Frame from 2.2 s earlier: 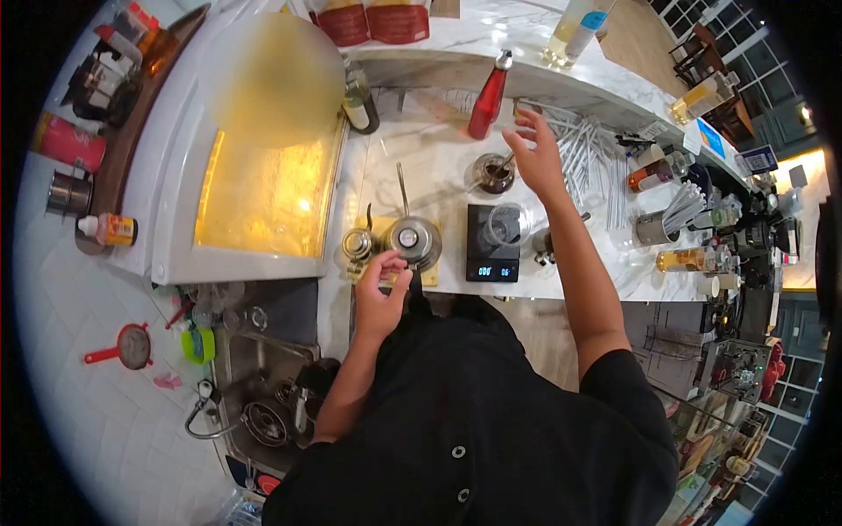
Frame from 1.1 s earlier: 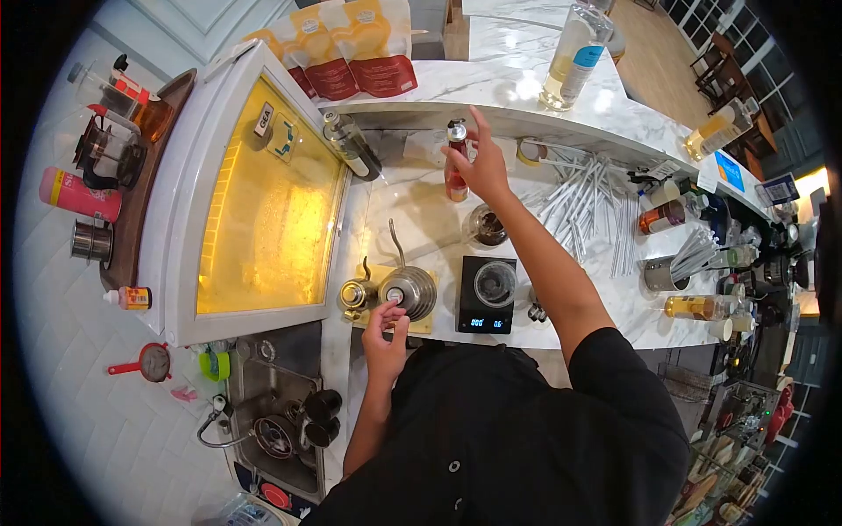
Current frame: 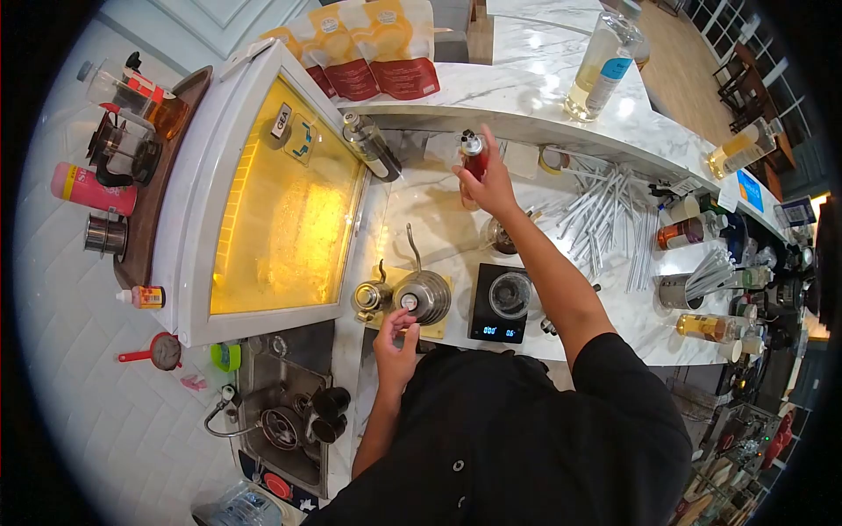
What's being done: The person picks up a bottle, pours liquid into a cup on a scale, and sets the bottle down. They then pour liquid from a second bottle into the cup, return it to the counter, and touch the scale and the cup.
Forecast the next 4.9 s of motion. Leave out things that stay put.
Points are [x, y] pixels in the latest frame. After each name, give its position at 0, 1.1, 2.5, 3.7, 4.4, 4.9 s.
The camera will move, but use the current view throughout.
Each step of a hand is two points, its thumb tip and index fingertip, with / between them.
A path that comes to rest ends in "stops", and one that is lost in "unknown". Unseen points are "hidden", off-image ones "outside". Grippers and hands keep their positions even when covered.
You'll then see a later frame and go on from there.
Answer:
red syrup bottle with pour spout: [472, 171] [463, 172] [569, 387] [620, 346] stops
left hand: [415, 321]/[407, 307] [402, 347]/[392, 332] [474, 353]/[474, 330] [509, 319]/[482, 281] [519, 315]/[495, 273] [513, 323]/[489, 281]
right hand: [459, 168]/[480, 126] [442, 162]/[464, 131] [558, 350]/[575, 309] [562, 325]/[534, 296] [565, 318]/[536, 287] [563, 321]/[529, 291]

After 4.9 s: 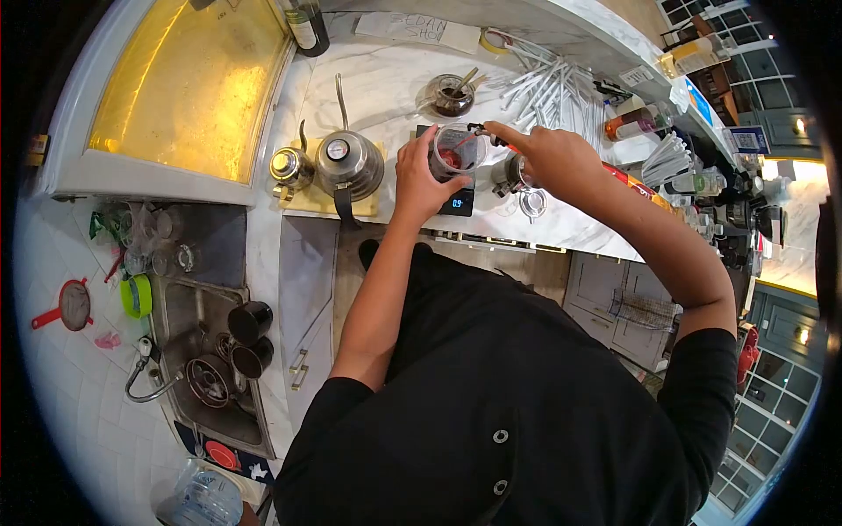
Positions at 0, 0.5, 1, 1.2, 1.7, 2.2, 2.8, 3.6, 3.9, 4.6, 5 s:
red syrup bottle with pour spout: [608, 174] [611, 180] [610, 177] [608, 178] [619, 183] [609, 183] [612, 207] [597, 219] [592, 223] [592, 220] [605, 213]
left hand: [466, 177]/[436, 125] [424, 188]/[406, 163] [421, 223]/[402, 192] [420, 227]/[404, 195] [419, 227]/[404, 195] [421, 227]/[405, 195] [419, 228]/[405, 194] [417, 226]/[406, 188] [417, 224]/[406, 181] [419, 229]/[409, 178] unknown
right hand: [532, 159]/[490, 119] [535, 166]/[495, 131] [536, 160]/[494, 129] [530, 163]/[491, 128] [540, 167]/[507, 127] [536, 164]/[496, 128] [537, 171]/[503, 130] [525, 178]/[493, 135] [521, 180]/[489, 137] [518, 171]/[487, 141] [524, 162]/[494, 128]

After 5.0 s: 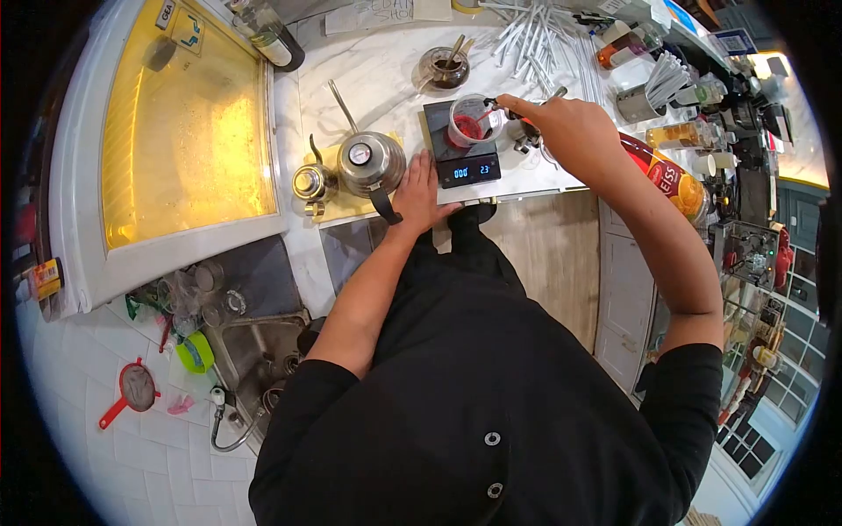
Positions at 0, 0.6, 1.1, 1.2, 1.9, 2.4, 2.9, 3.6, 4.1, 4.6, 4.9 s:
red syrup bottle with pour spout: [631, 155] [630, 143] [631, 148] [631, 145] [634, 151] [631, 141] [622, 148] [627, 144] [612, 135] [626, 145] [617, 140]
right hand: [545, 122]/[507, 95] [540, 114]/[499, 89] [544, 118]/[506, 95] [541, 116]/[502, 93] [547, 122]/[510, 99] [539, 111]/[501, 87] [535, 125]/[499, 103] [539, 113]/[511, 97] [518, 110]/[480, 91] [537, 118]/[502, 96] [524, 114]/[488, 94]

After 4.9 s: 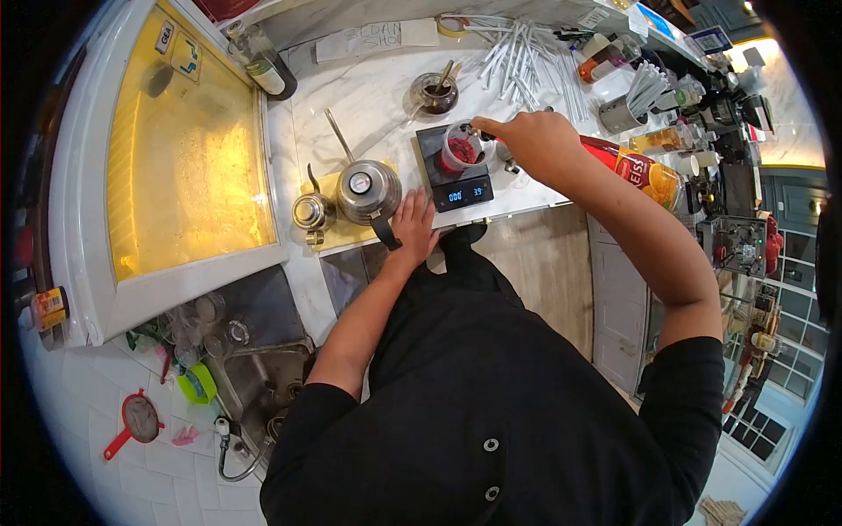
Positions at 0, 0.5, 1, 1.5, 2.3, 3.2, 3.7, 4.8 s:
red syrup bottle with pour spout: [604, 155] [609, 156] [586, 153] [588, 158] [605, 166] [625, 171] [638, 165] [621, 172]
right hand: [515, 137]/[481, 120] [524, 135]/[491, 120] [498, 138]/[473, 126] [503, 140]/[482, 128] [520, 145]/[496, 127] [532, 141]/[498, 118] [546, 130]/[513, 107] [536, 141]/[505, 120]

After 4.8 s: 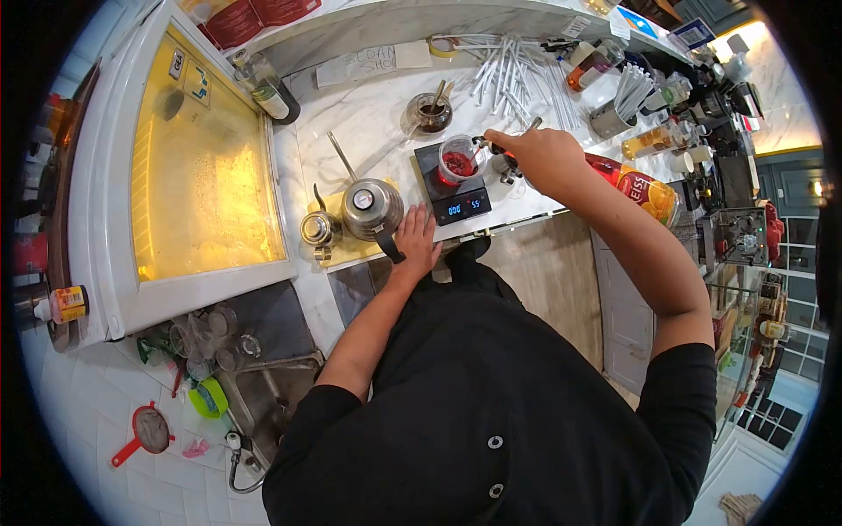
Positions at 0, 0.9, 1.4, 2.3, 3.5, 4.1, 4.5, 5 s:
red syrup bottle with pour spout: [606, 172] [601, 163] [604, 155] [597, 157] [592, 156] [596, 160] [583, 158] [586, 159]
right hand: [523, 151]/[494, 133] [514, 149]/[481, 133] [517, 140]/[487, 124] [511, 147]/[490, 136] [503, 146]/[480, 133] [511, 152]/[490, 142] [496, 152]/[477, 141] [505, 150]/[486, 137]

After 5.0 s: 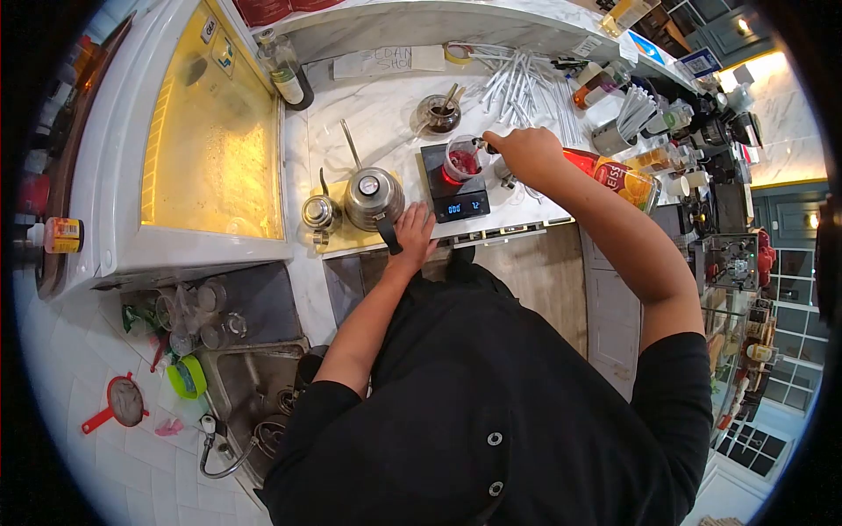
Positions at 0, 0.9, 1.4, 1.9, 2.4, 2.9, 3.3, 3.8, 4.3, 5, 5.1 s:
red syrup bottle with pour spout: [587, 166] [581, 181] [582, 172] [568, 174] [574, 176] [574, 164] [580, 180] [578, 163] [571, 147] [571, 120] [569, 115]
right hand: [510, 151]/[493, 138] [504, 159]/[490, 148] [508, 150]/[487, 137] [491, 157]/[479, 147] [503, 161]/[491, 150] [500, 150]/[486, 138] [506, 163]/[493, 154] [505, 150]/[490, 137] [498, 144]/[478, 136] [506, 134]/[466, 128] [499, 133]/[474, 127]

